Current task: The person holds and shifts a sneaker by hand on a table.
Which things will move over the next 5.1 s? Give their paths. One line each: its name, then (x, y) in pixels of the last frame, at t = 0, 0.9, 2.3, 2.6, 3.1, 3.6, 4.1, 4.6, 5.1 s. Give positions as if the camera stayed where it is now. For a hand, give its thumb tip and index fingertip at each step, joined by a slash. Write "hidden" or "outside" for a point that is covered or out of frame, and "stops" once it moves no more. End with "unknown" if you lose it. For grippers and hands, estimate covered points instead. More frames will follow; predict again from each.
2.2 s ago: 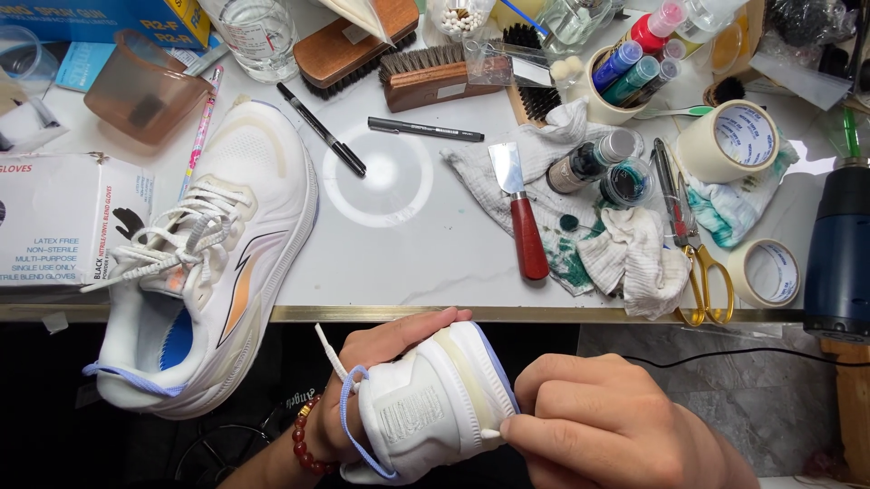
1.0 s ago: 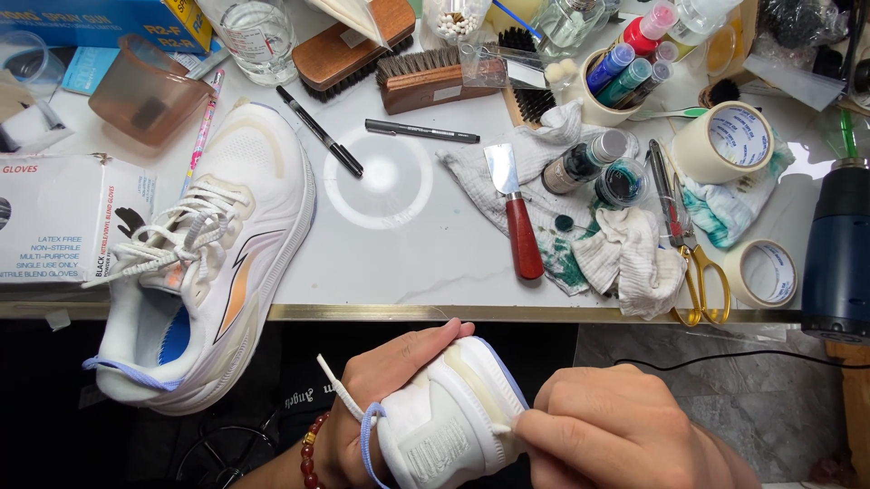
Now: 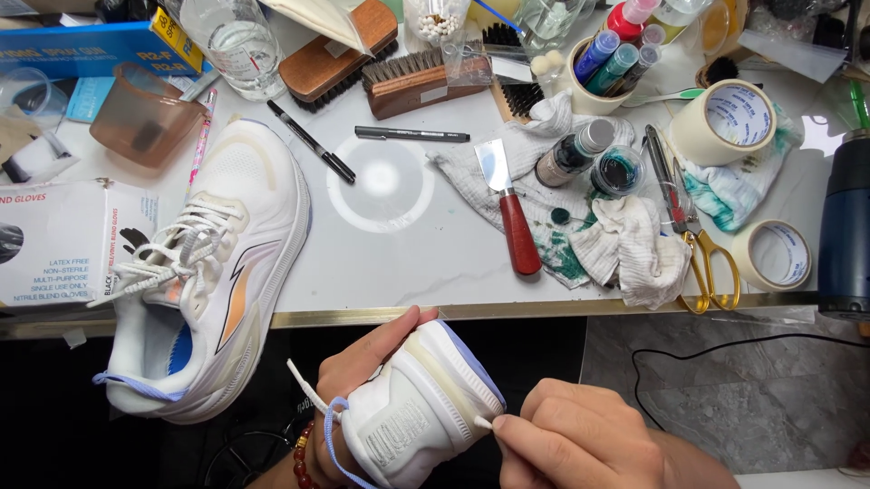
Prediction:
white sneaker with purple heel loop: (419, 405) (447, 427) (442, 417) (436, 424) (430, 426) (433, 419) (429, 419) stops
cotton swab: (489, 425) (510, 427) (505, 411) (524, 420) (499, 456) (498, 448) (503, 442) (495, 450) (497, 447)
left hand: (462, 430)/(421, 308) (447, 405)/(422, 337) (453, 414)/(423, 327) (426, 441)/(441, 310) (430, 458)/(466, 333) (434, 445)/(467, 331) (426, 441)/(459, 332) (439, 449)/(459, 333) (436, 450)/(455, 331)
right hand: (490, 427)/(499, 416) (516, 445)/(518, 420) (519, 411)/(518, 395) (531, 421)/(534, 403) (509, 456)/(502, 439) (504, 446)/(502, 435) (510, 448)/(507, 430) (498, 452)/(504, 437) (500, 448)/(502, 434)

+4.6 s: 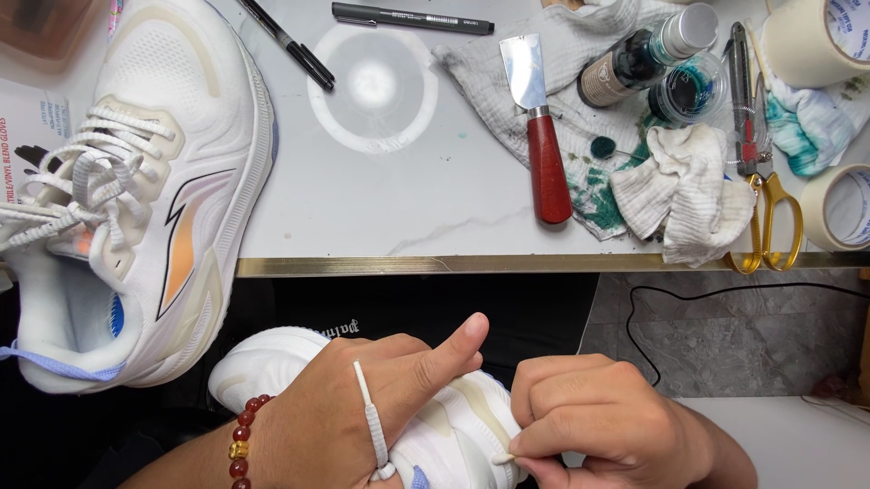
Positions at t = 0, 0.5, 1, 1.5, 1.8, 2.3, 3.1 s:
white sneaker with purple heel loop: (428, 432) (425, 424) (424, 437) (384, 338) (485, 226) (441, 224) (421, 228)
cotton swab: (510, 458) (510, 450) (533, 296) (551, 321) (613, 333) (585, 291) (563, 287)
left hand: (445, 471)/(471, 312) (439, 462)/(467, 309) (472, 479)/(508, 370) outside (343, 444)/(336, 374) (407, 414)/(390, 351) (359, 296)/(316, 254)
right hand: (513, 457)/(523, 446) (513, 448)/(519, 438) (548, 333)/(526, 307) (624, 458)/(510, 298) (621, 442)/(601, 268) (568, 404)/(568, 263) (545, 384)/(547, 266)

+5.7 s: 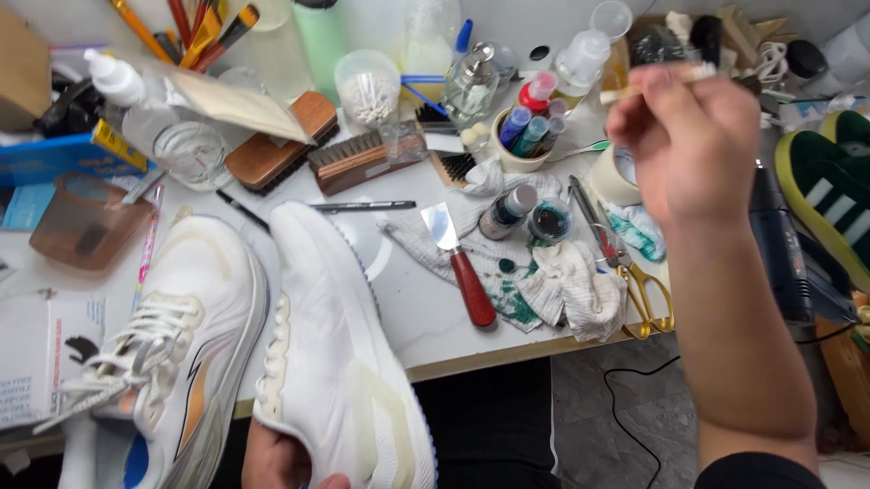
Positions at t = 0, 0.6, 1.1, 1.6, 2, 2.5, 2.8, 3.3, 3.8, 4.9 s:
cotton swab: (658, 84) (472, 466) (461, 477) outside (460, 488) outside outside outside outside (467, 488)
right hand: (665, 80)/(646, 92) (451, 478)/(449, 451) (428, 486)/(432, 459) outside outside/(431, 482) outside outside outside outside outside/(433, 479)

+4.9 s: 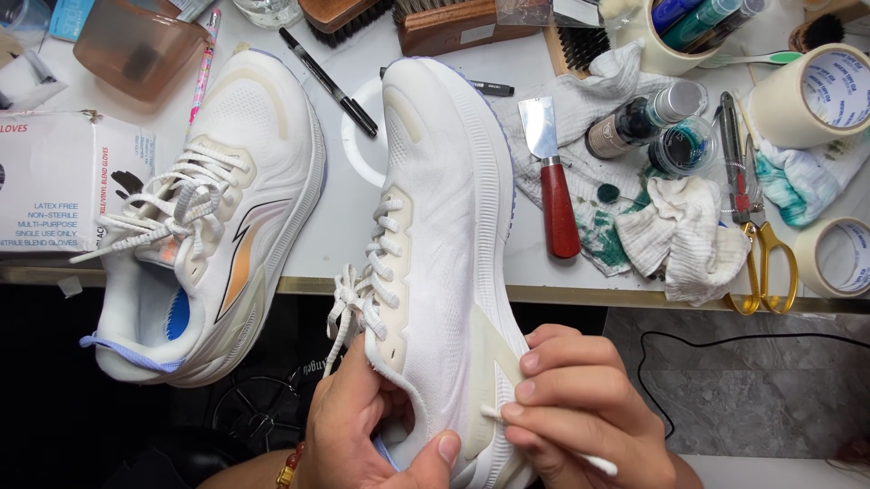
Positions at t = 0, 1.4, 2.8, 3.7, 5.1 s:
white sneaker with purple heel loop: (438, 278) (446, 278) (462, 295) (473, 300) (484, 301)
cotton swab: (549, 440) (542, 436) (554, 435) (562, 438) (566, 444)
left hand: (436, 434)/(407, 300) (448, 450)/(419, 339) (439, 455)/(419, 325) (449, 462)/(425, 325) (453, 462)/(437, 330)
right hand: (501, 443)/(508, 420) (500, 430)/(509, 403) (507, 441)/(517, 416) (511, 442)/(523, 418) (518, 441)/(530, 424)

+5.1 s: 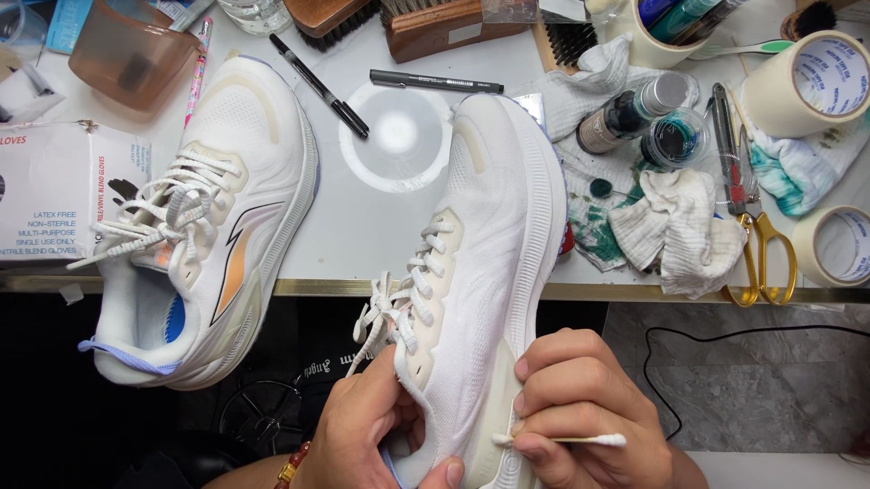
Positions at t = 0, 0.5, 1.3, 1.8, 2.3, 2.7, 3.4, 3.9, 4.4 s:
white sneaker with purple heel loop: (478, 299) (456, 297) (457, 307) (456, 307) (460, 304) (456, 298) (452, 291) (456, 291) (443, 285)
cotton swab: (559, 439) (546, 459) (541, 456) (535, 438) (555, 454) (544, 459) (550, 433) (555, 434) (539, 456)
left hand: (450, 459)/(433, 329) (439, 445)/(423, 318) (440, 429)/(424, 296) (442, 430)/(426, 294) (445, 436)/(433, 306) (448, 436)/(436, 310) (448, 440)/(428, 320) (448, 437)/(432, 310) (440, 425)/(425, 306)
right hand: (511, 436)/(523, 419) (495, 453)/(511, 430) (499, 450)/(510, 422) (494, 447)/(499, 415) (506, 448)/(520, 429) (506, 461)/(517, 437) (507, 433)/(515, 416) (513, 426)/(518, 413) (508, 452)/(511, 431)

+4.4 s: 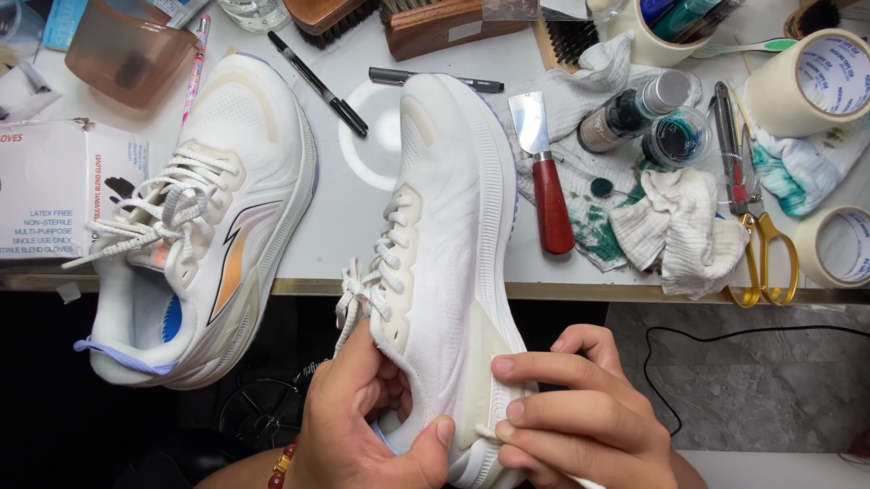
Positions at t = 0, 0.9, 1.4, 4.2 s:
white sneaker with purple heel loop: (442, 285) (436, 281) (456, 292) (471, 300)
cotton swab: (538, 459) (543, 441) (549, 429) (565, 422)
left hand: (439, 427)/(424, 306) (437, 434)/(418, 318) (430, 443)/(418, 315) (423, 458)/(402, 326)
right hand: (507, 455)/(510, 434) (503, 443)/(510, 426) (505, 420)/(512, 395) (520, 429)/(529, 410)

